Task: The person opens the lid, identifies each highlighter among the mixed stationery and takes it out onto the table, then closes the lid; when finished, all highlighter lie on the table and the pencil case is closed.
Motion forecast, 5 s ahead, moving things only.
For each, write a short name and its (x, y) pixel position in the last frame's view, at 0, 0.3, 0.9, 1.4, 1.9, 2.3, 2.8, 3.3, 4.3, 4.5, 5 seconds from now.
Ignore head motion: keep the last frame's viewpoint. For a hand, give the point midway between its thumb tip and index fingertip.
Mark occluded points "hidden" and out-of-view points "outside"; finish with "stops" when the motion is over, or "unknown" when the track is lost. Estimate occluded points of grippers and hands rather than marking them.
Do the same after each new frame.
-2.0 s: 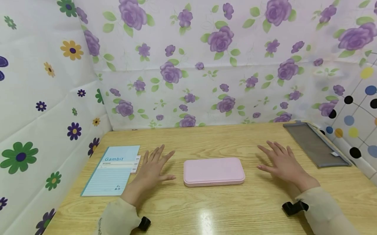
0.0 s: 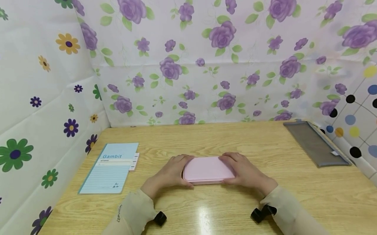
pink pencil case: (210, 170) (210, 170) (210, 170) (210, 169) (209, 170) (209, 170) (209, 170) (212, 170) (213, 167) (213, 166) (213, 162)
right hand: (217, 168) (216, 168) (215, 167) (215, 167) (215, 167) (216, 166) (216, 165) (218, 160) (224, 146) (226, 142) (225, 139)

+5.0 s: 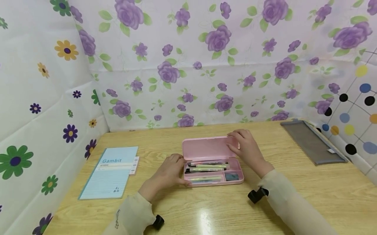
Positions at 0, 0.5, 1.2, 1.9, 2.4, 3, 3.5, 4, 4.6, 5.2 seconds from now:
right hand: (224, 139) (222, 140) (219, 146) (220, 145) (226, 141) (225, 150) (225, 161) (223, 164) (222, 164) (226, 161)

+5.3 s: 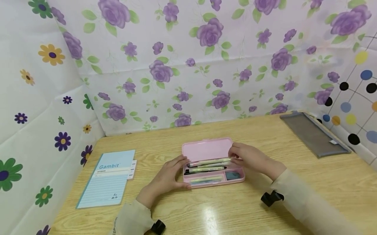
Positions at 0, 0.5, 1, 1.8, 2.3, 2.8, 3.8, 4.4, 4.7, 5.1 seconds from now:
pale yellow highlighter: (215, 161) (231, 153) (245, 151) (257, 153) (259, 156) (260, 156) (262, 159) stops
right hand: (227, 158) (242, 152) (257, 151) (270, 154) (270, 156) (269, 156) (265, 149) (247, 148) (238, 153) (225, 161)

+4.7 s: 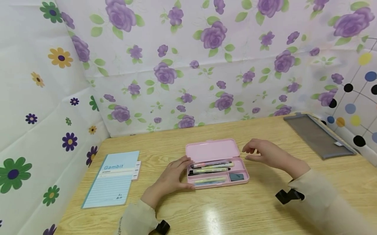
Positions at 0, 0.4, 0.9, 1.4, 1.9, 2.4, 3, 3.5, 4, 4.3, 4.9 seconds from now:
pale yellow highlighter: (211, 170) (211, 170) (211, 170) (210, 170) (210, 171) (215, 167) (225, 160) (237, 155) (251, 152) (257, 151) (263, 154)
right hand: (241, 154) (228, 162) (220, 167) (218, 170) (219, 170) (225, 165) (236, 158) (247, 154) (260, 153) (265, 152) (270, 154)

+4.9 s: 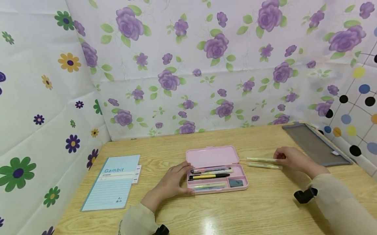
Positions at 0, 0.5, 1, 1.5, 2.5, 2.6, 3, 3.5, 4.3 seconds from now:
right hand: (269, 160) (269, 162) (269, 159) (263, 152) (229, 156) (226, 157) (220, 163) (217, 167) (217, 169)

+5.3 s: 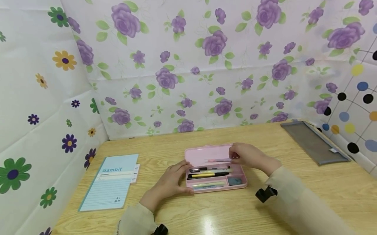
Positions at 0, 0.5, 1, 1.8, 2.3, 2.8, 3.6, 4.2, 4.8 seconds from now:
pink and purple highlighter: (223, 160) (233, 156) (248, 157) (262, 166) (263, 167) stops
right hand: (229, 160) (241, 157) (253, 158) (267, 167) (268, 169) (268, 169) (268, 169) (263, 161) (247, 156)

